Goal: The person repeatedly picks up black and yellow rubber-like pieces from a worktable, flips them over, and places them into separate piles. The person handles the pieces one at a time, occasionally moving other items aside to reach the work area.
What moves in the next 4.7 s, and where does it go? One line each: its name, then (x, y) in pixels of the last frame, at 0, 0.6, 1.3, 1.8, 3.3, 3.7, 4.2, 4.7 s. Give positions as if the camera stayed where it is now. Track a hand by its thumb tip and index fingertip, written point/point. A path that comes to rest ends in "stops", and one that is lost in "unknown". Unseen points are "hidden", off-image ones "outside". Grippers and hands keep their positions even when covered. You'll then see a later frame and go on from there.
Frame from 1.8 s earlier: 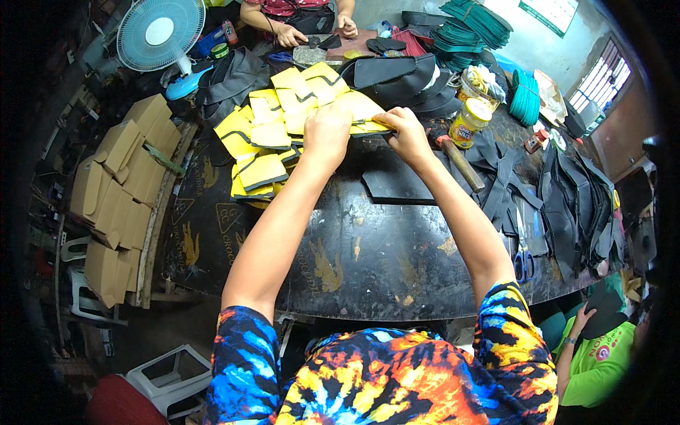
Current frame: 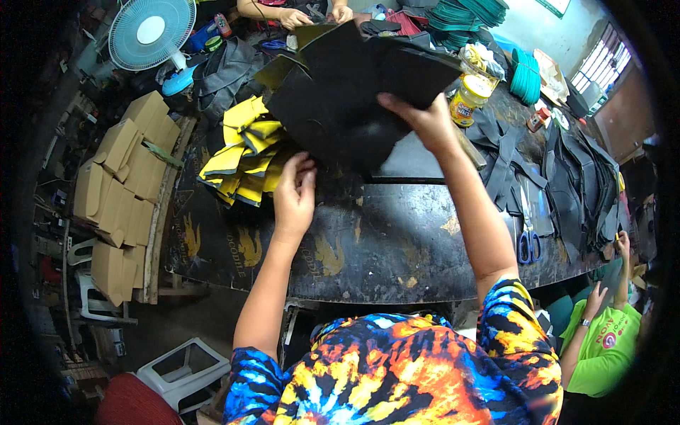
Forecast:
bunch of black and yellow rubber pieces: (356, 96) (448, 166) (490, 171) (493, 177) (466, 186) (482, 200) stops
black and yellow rubber piece: hidden (307, 132) (306, 184) (348, 188) stops
black and yellow rubber piece: hidden hidden (395, 125) (395, 125) (358, 113) (401, 151) (419, 171) (421, 278)
left hand: (309, 175)/(305, 157) (300, 155)/(299, 167) (296, 208)/(294, 194) (405, 135)/(397, 105) (329, 85)/(315, 50) (377, 169)/(365, 105) (384, 180)/(387, 122) (425, 252)/(439, 231)
right hand: (381, 101)/(387, 83) (469, 115)/(457, 115) (513, 125)/(501, 119) (506, 125)/(495, 121) (450, 126)/(457, 114) (484, 137)/(491, 120) (470, 192)/(464, 166) (434, 303)/(437, 223)

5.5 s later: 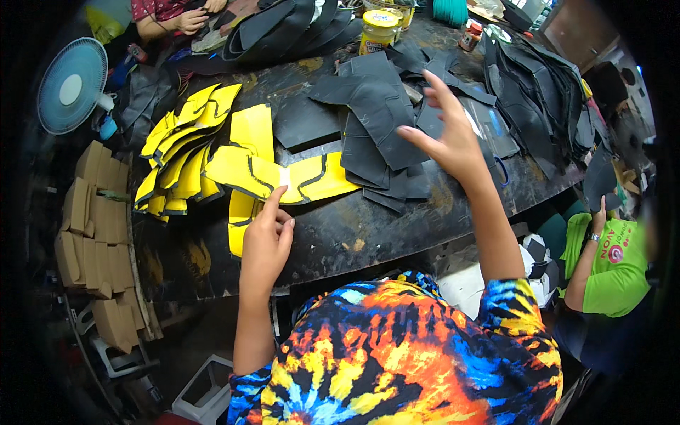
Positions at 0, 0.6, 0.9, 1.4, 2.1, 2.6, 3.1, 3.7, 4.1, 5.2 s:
black and yellow rubber piece: (249, 154) (249, 154) (249, 154) (249, 154) (249, 154) (249, 154) (249, 154) (249, 154) (249, 154) (244, 184)
black and yellow rubber piece: (283, 177) (198, 205) (269, 170) (299, 206) (291, 204) (285, 203) stops
black and yellow rubber piece: (429, 193) (476, 161) stops
black and yellow rubber piece: (377, 112) (370, 102) (332, 120) (330, 156) stops
black and yellow rubber piece: hidden hidden hidden (378, 113) (378, 113) (378, 113) (372, 107) (402, 109) (437, 67) (475, 107)
left hand: (290, 222)/(286, 191) (202, 225)/(181, 218) (289, 232)/(283, 215) (278, 217)/(258, 185) (285, 206)/(256, 173) (282, 212)/(251, 181) (278, 223)/(247, 195) (237, 217)/(216, 194) (320, 211)/(324, 180) (237, 217)/(222, 192)
right hand: (408, 139)/(439, 82) (368, 121)/(385, 64) (323, 137)/(355, 75) (412, 116)/(411, 105) (397, 121)/(404, 113) (403, 126)/(407, 117) (380, 127)/(393, 110) (411, 102)/(408, 87) (471, 80)/(467, 53) (346, 166)/(362, 148)

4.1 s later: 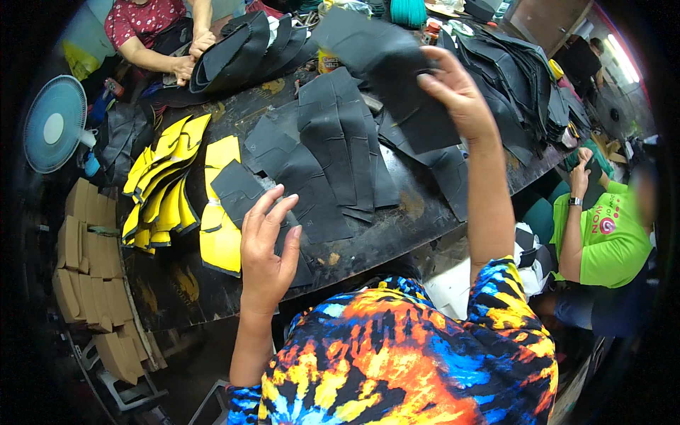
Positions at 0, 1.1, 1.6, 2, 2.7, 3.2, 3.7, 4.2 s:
black and yellow rubber piece: (219, 204) (221, 212) (218, 220) (220, 215) (218, 214) (220, 222) (211, 241) (206, 258)
black and yellow rubber piece: (250, 207) (250, 207) (250, 207) (250, 207) (250, 207) (250, 207) (247, 235) (265, 233)
black and yellow rubber piece: (388, 74) (437, 107) (437, 107) (437, 107) (437, 107) hidden hidden hidden
black and yellow rubber piece: (327, 133) (327, 133) (325, 134) (338, 132) (458, 74) (438, 107) stops
left hand: (290, 230)/(289, 201) (219, 243)/(202, 221) (213, 244)/(207, 229) (213, 244)/(204, 227) (215, 245)/(200, 230) (219, 239)/(213, 223) (211, 253)/(202, 243) (198, 288)/(185, 285)
right hand: (424, 81)/(418, 54) (314, 183)/(329, 164) (341, 145)/(354, 130) (341, 124)/(340, 109) (491, 89)/(479, 78) (415, 117)/(415, 93) (262, 243)/(239, 200) (277, 198)/(265, 183)

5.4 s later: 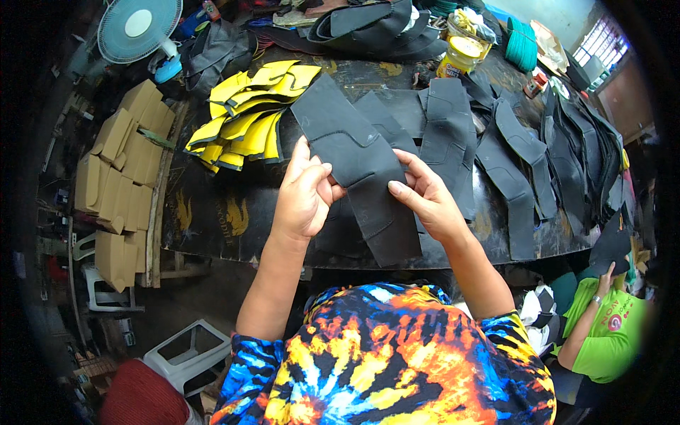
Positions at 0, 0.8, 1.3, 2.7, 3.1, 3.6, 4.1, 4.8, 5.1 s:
bunch of black and yellow rubber pieces: (448, 143) (448, 143) (448, 143) (448, 143) (448, 143) (448, 143) (448, 143) (461, 152) (460, 144)
black and yellow rubber piece: (356, 165) (399, 170) (382, 175) (392, 154) stops
black and yellow rubber piece: (446, 136) (446, 136) (446, 136) (446, 136) (445, 142) (464, 143) (518, 147) (521, 196) (521, 196)
left hand: (328, 163)/(322, 124) (348, 141)/(353, 117) (319, 160)/(318, 146) (288, 192)/(287, 179) (289, 191)/(289, 179) (292, 191)/(292, 179) (291, 191)/(291, 179) (302, 183)/(297, 163) (409, 167)/(407, 139)
right hand: (391, 185)/(383, 155) (417, 154)/(405, 134) (401, 216)/(395, 175) (395, 179)/(409, 144) (462, 146)/(469, 142) (489, 128)/(488, 123) (544, 148)/(544, 133) (459, 157)/(473, 157) (450, 147)/(467, 138)

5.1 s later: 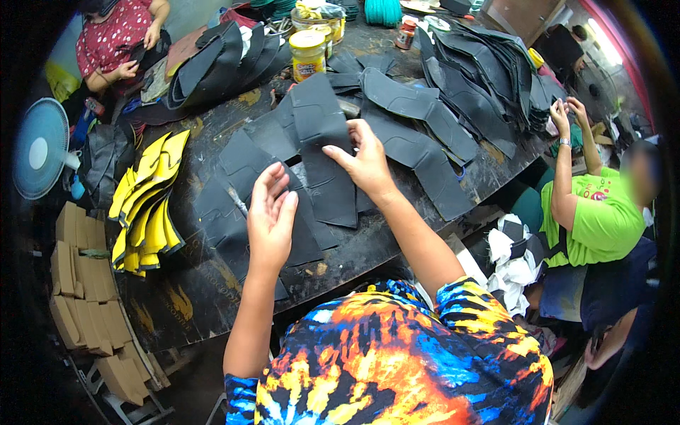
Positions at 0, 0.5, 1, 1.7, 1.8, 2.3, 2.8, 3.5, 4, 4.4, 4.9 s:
bunch of black and yellow rubber pieces: (324, 147) (289, 137) hidden hidden hidden hidden hidden hidden hidden hidden hidden
black and yellow rubber piece: (324, 143) (286, 132) (329, 135) (313, 148) stops
black and yellow rubber piece: hidden hidden (226, 208) (264, 195) (268, 196) (264, 194) (339, 160) (428, 67) (413, 106) stops
black and yellow rubber piece: hidden hidden hidden hidden hidden hidden (272, 203) (256, 226) (298, 194) (407, 142) (405, 147)
left hand: (287, 194)/(275, 167) (254, 167)/(267, 152) (167, 217)/(177, 198) (263, 228)/(256, 203) (280, 229)/(264, 201) (280, 223)/(257, 198) (262, 222)/(254, 204) (222, 244)/(213, 215) (297, 227)/(269, 196) (315, 250)/(310, 259) (195, 235)/(167, 208)
right hand: (325, 149)/(341, 129) (319, 164)/(322, 143) (349, 126)/(345, 111) (299, 268)/(307, 166) (299, 258)/(308, 161) (301, 245)/(306, 169) (361, 175)/(356, 130) (446, 98)/(455, 64) (348, 257)/(348, 161) (423, 183)/(432, 125) (420, 165)/(437, 119)

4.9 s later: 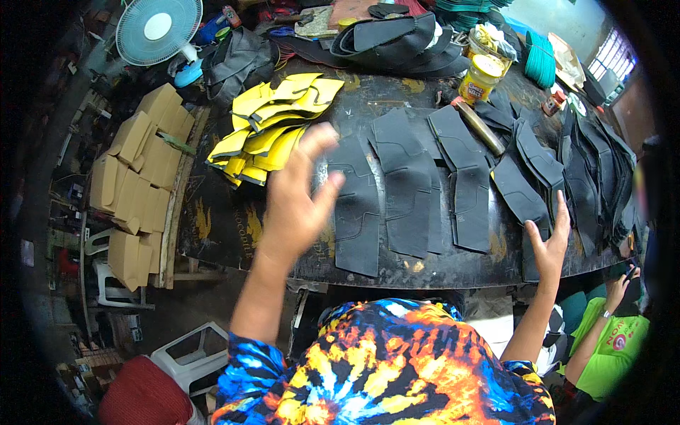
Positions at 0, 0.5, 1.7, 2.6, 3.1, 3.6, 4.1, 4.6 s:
stack of black and yellow rubber pieces: (276, 115) (280, 108) (391, 114) (431, 165) (432, 192) (409, 190) (409, 199) (391, 212)
black and yellow rubber piece: hidden hidden (432, 114) (452, 152) (438, 170) (420, 159) (421, 164) (405, 169)
left hand: (339, 176)/(330, 136) (265, 109)/(273, 99) (362, 108)/(342, 51) (344, 164)/(383, 153) (416, 191)/(430, 172) (448, 201)/(447, 167) (415, 202)/(411, 170) (412, 197)/(410, 161)
right hand: (530, 222)/(559, 192) (440, 189)/(447, 137) (440, 52)/(423, 51) (458, 115)/(436, 86) (415, 121)/(421, 79) (479, 198)/(494, 137) (505, 132)/(494, 109) (424, 209)/(445, 129)

